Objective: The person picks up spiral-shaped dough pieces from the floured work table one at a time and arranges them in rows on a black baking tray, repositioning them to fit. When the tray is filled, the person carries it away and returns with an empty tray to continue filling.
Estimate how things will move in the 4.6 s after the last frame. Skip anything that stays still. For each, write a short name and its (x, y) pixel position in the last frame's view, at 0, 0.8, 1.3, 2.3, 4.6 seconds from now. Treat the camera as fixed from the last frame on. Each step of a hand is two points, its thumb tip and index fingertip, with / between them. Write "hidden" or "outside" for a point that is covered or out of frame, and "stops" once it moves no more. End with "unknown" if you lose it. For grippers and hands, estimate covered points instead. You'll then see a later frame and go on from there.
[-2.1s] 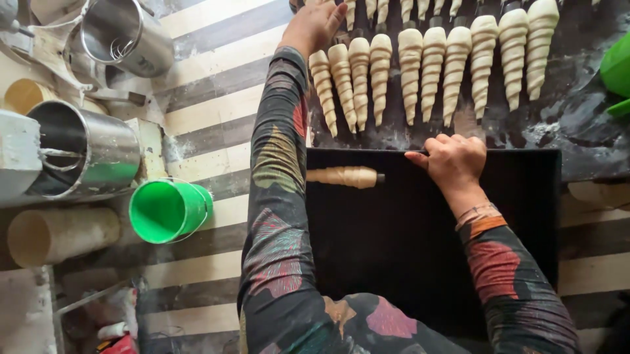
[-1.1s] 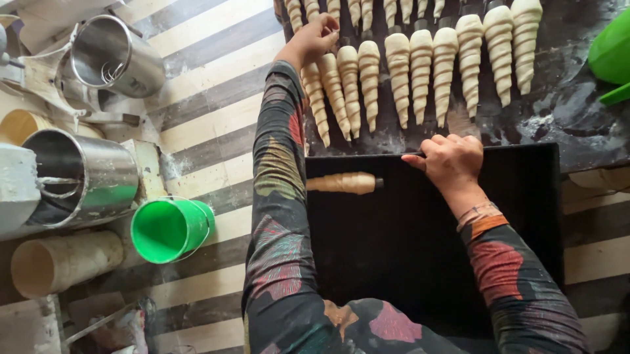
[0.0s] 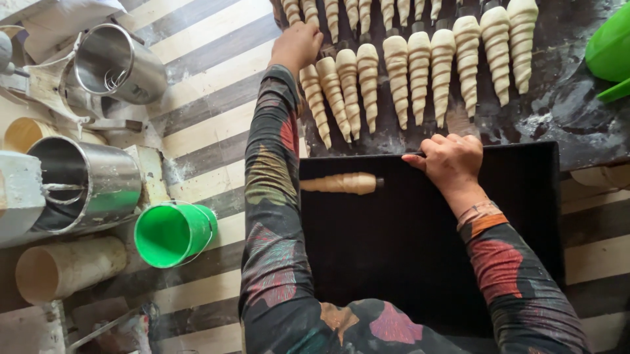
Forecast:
black baking tray: (425, 246) (413, 234) (406, 244) (345, 221) (280, 264)
left hand: (321, 33)/(316, 33) (280, 228)/(308, 226) (327, 315)/(360, 318) (306, 288)/(318, 281) outside/(317, 353)
right hand: (401, 155)/(432, 158) (417, 141)/(446, 145) (423, 140)/(450, 145) (330, 133)/(359, 128) (507, 53)/(473, 64)

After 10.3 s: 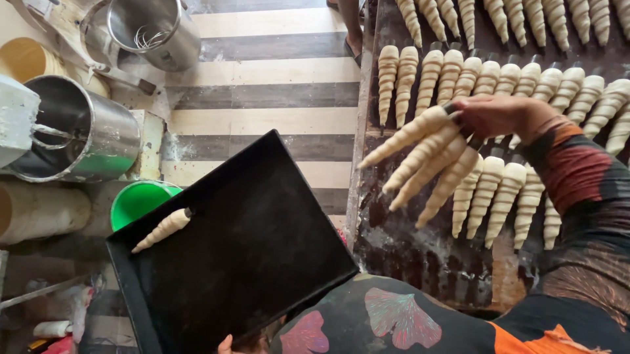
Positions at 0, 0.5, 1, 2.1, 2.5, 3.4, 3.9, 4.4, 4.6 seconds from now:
black baking tray: hidden (234, 226) (301, 186) (317, 200) (332, 204) (342, 191) (347, 194) (347, 192) (345, 189)
bunch of four spiral dough cones: (428, 157) (501, 93) (532, 102) (318, 162) (289, 174) (288, 198) (292, 195) (299, 189) hidden
spiral dough cone: (408, 134) (509, 49) hidden (324, 130) (290, 145) (290, 172) (295, 169) (304, 162) (302, 160)
spiral dough cone: (421, 155) (497, 82) hidden (312, 158) (281, 174) (271, 201) (276, 196) (274, 189) (274, 189)
spiral dough cone: (430, 170) (487, 105) hidden (302, 178) (273, 192) (268, 218) (273, 214) (272, 207) (272, 207)
right hand: (460, 105)/(441, 118) (617, 51)/(559, 64) outside (390, 140)/(358, 139) (351, 144)/(321, 149) (340, 171)/(315, 173) (337, 177)/(317, 177) (355, 167)/(349, 169) (350, 164)/(357, 164)

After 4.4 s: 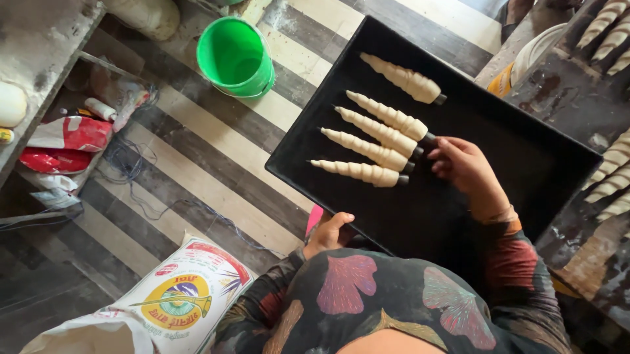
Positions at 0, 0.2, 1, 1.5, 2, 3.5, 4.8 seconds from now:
black baking tray: (426, 162) (426, 158) (421, 161) (416, 161) (410, 158) (405, 156) (415, 158)
spiral dough cone: (390, 116) (389, 113) (392, 118) (432, 108) (514, 133) (496, 139) (507, 142)
left hand: (351, 217)/(360, 202) (352, 217)/(360, 200) (348, 220)/(355, 202) (345, 221)/(347, 197) (342, 218)/(355, 217) (336, 220)/(341, 207) (343, 213)/(356, 205)
right hand: (443, 140)/(433, 140) (440, 135)/(445, 138) (429, 140)/(436, 131) (486, 133)/(486, 127) (561, 170)/(564, 166) (530, 172)/(544, 164) (552, 169)/(552, 174)

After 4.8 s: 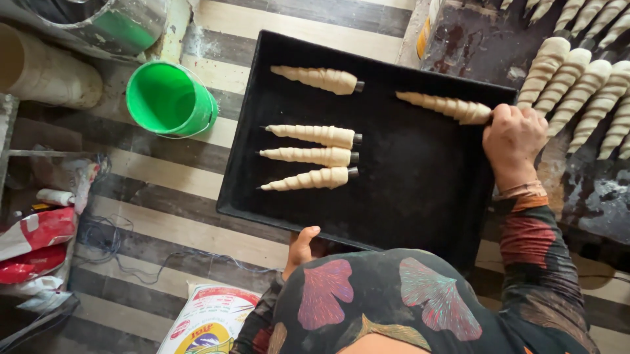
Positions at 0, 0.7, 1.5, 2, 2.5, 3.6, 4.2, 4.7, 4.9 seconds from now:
left hand: (317, 229)/(329, 216) (314, 226)/(325, 207) (202, 164)/(218, 149) (255, 148)/(250, 121) (355, 114)/(361, 109) (393, 94)/(390, 95) (324, 71)/(332, 64) (241, 136)/(257, 136) (257, 143)/(264, 135)
right hand: (497, 119)/(499, 124) (500, 119)/(501, 125) (500, 122)/(502, 119) (503, 122)/(504, 117) (503, 122)/(503, 117) (497, 123)/(498, 119) (497, 119)/(498, 116) (494, 119)/(499, 111) (495, 124)/(501, 111)

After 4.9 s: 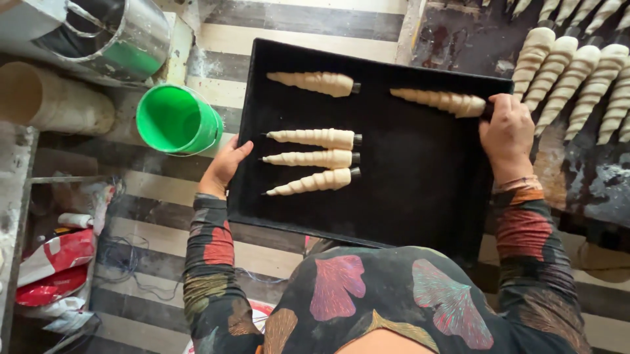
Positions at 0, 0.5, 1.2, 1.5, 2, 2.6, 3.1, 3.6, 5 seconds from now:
spiral dough cone: (314, 138) (314, 138) (312, 144) (311, 141) (309, 140) (315, 137) (312, 130) stops
left hand: (250, 142)/(258, 134) (254, 141)/(262, 133) (260, 144)/(268, 134) (260, 143)/(238, 117) (263, 141)/(265, 137) (264, 130)/(265, 124) (260, 128)/(259, 120) (258, 127)/(257, 125) (266, 165)/(263, 155)
right hand: (486, 117)/(492, 103) (391, 129)/(391, 122) (367, 149)/(366, 133) (366, 148)/(366, 131) (365, 148)/(361, 132) (363, 144)/(362, 131) (359, 135)/(360, 121) (355, 137)/(356, 125) (365, 163)/(363, 150)

